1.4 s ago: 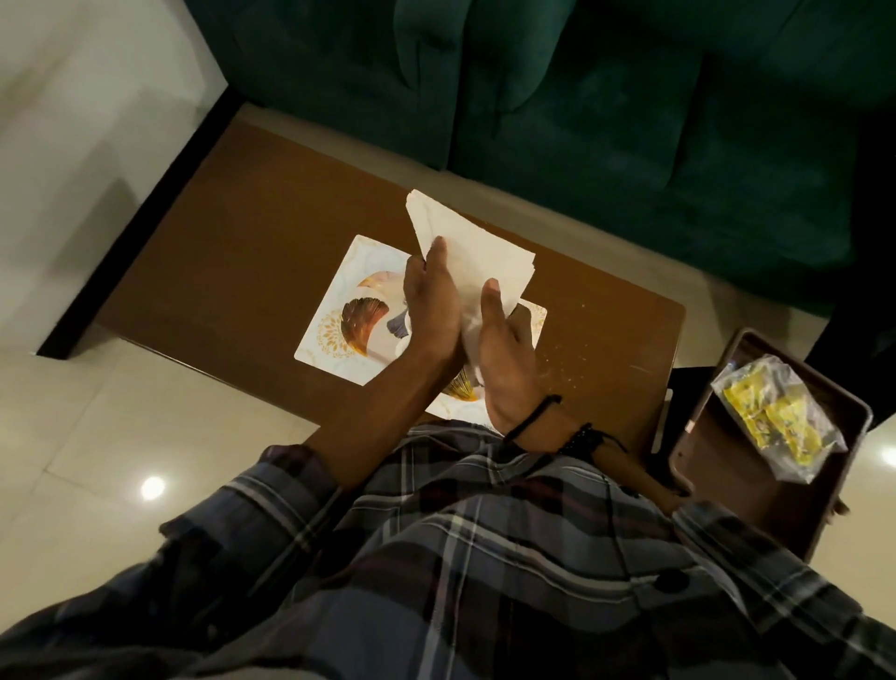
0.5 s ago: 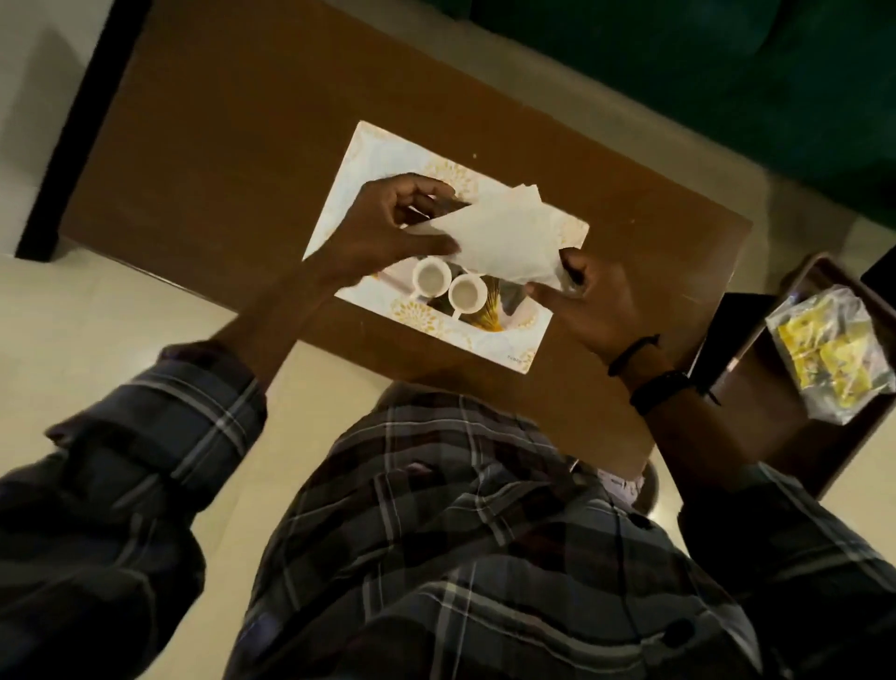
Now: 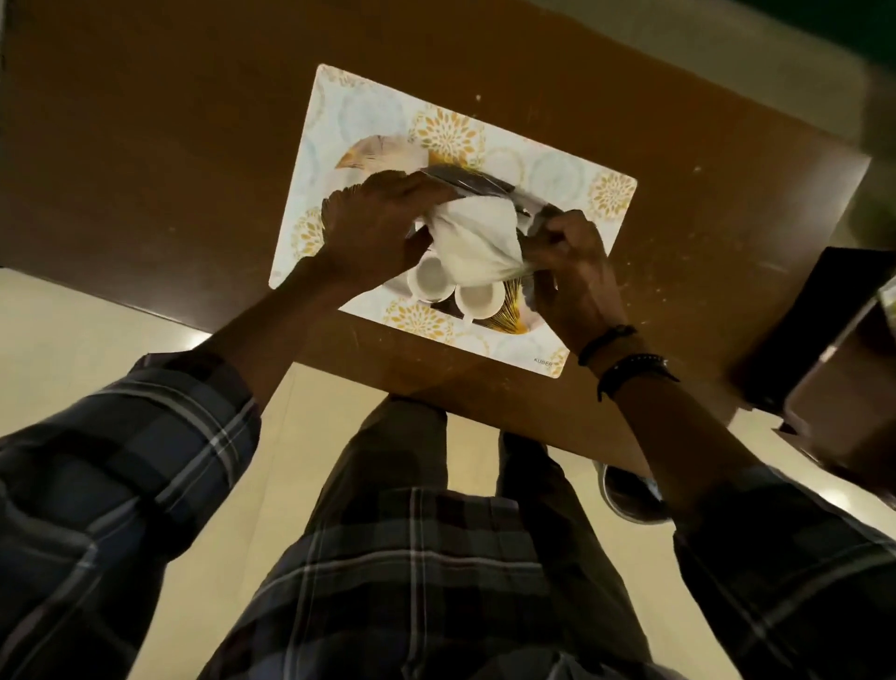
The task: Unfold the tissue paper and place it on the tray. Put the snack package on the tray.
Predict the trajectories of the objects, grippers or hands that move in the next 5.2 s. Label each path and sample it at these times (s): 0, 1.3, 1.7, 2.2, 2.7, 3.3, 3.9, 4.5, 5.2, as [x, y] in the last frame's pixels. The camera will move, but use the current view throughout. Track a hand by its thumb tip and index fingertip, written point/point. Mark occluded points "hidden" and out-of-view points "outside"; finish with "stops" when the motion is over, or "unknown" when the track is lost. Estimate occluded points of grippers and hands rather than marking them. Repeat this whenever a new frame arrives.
white tissue paper stack: [476, 238] [469, 165] [471, 177] [482, 186] [469, 186] stops
clear zip bag with blue seal: outside outside outside outside outside outside outside [687, 359] [655, 411]
left hand: [432, 224]/[446, 195] [437, 183]/[423, 161] [425, 185]/[435, 151] [435, 189]/[455, 154] [685, 291]/[716, 247] [789, 376]/[819, 340] [773, 381]/[767, 332] [701, 360]/[679, 370] [718, 412]/[679, 377]
right hand: [544, 258]/[520, 249] [502, 205]/[508, 189] [508, 223]/[514, 193] [541, 243]/[555, 196] [752, 322]/[806, 305] outside outside [777, 388]/[756, 363] [730, 433]/[723, 417]

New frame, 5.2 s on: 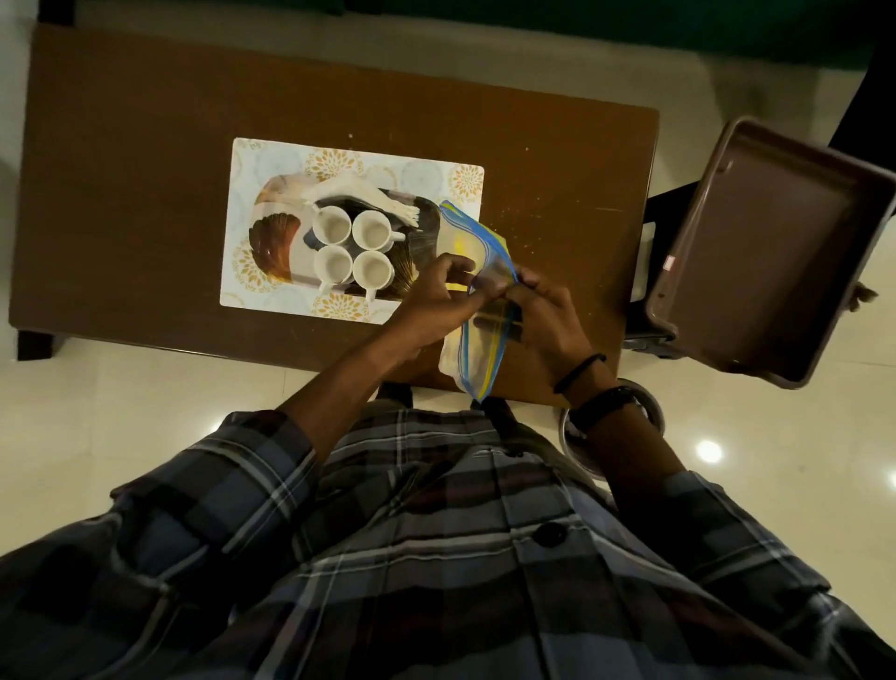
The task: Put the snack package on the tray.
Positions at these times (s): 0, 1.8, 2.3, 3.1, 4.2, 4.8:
clear zip bag with blue seal: [476, 301] [474, 251] [401, 238] [388, 230] [479, 308] [524, 348]
yellow snack packet: hidden [522, 250] [622, 252] [542, 259] [533, 242] [533, 242]
yellow snack packet: hidden [493, 319] [563, 279] [500, 290] [504, 299] [504, 299]
left hand: [495, 279]/[477, 268] [384, 214]/[390, 225] [328, 210]/[320, 206] [306, 222]/[309, 216] [429, 266]/[421, 245] [512, 307]/[488, 296]
right hand: [504, 290]/[487, 275] [533, 286]/[524, 288] [606, 268]/[601, 257] [523, 282]/[518, 283] [535, 299]/[529, 290] [555, 346]/[563, 330]

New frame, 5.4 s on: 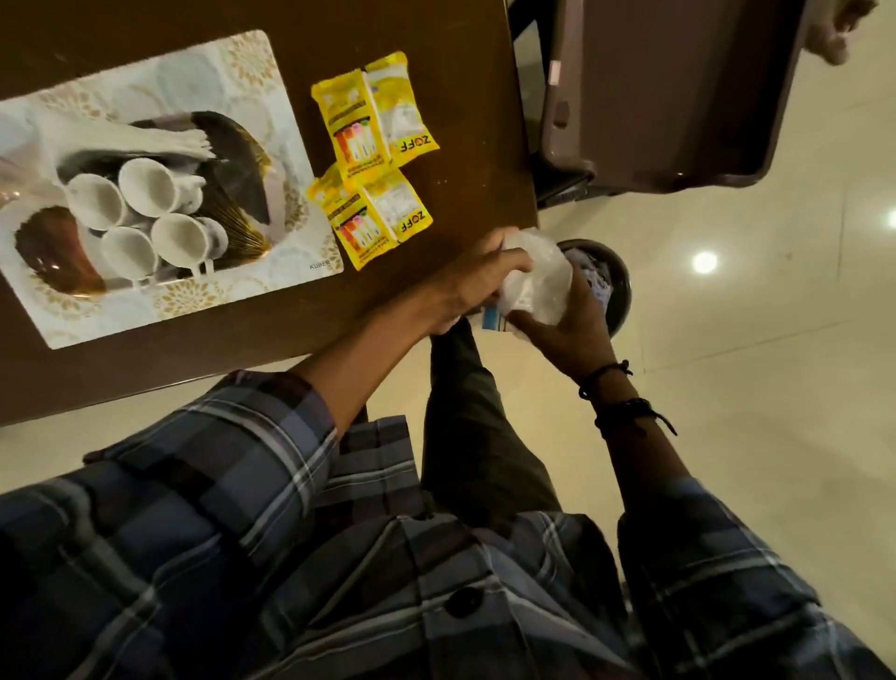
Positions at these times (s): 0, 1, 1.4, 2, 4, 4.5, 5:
clear zip bag with blue seal: [535, 280] [565, 279] [553, 281] [553, 281] hidden hidden hidden
yellow snack packet: [374, 118] [374, 118] [374, 118] [374, 118] hidden hidden [88, 254]
yellow snack packet: [371, 213] [371, 213] [371, 213] [371, 213] [338, 182] [241, 182] [238, 187]
left hand: [533, 263]/[522, 235] [500, 271]/[493, 249] [389, 239]/[376, 228] [401, 207]/[397, 157] unknown
right hand: [501, 314]/[541, 255] [565, 288]/[603, 278] [465, 215]/[500, 194] [411, 244]/[396, 218] [349, 220]/[368, 168] [259, 168]/[245, 171] [244, 214]/[260, 207]

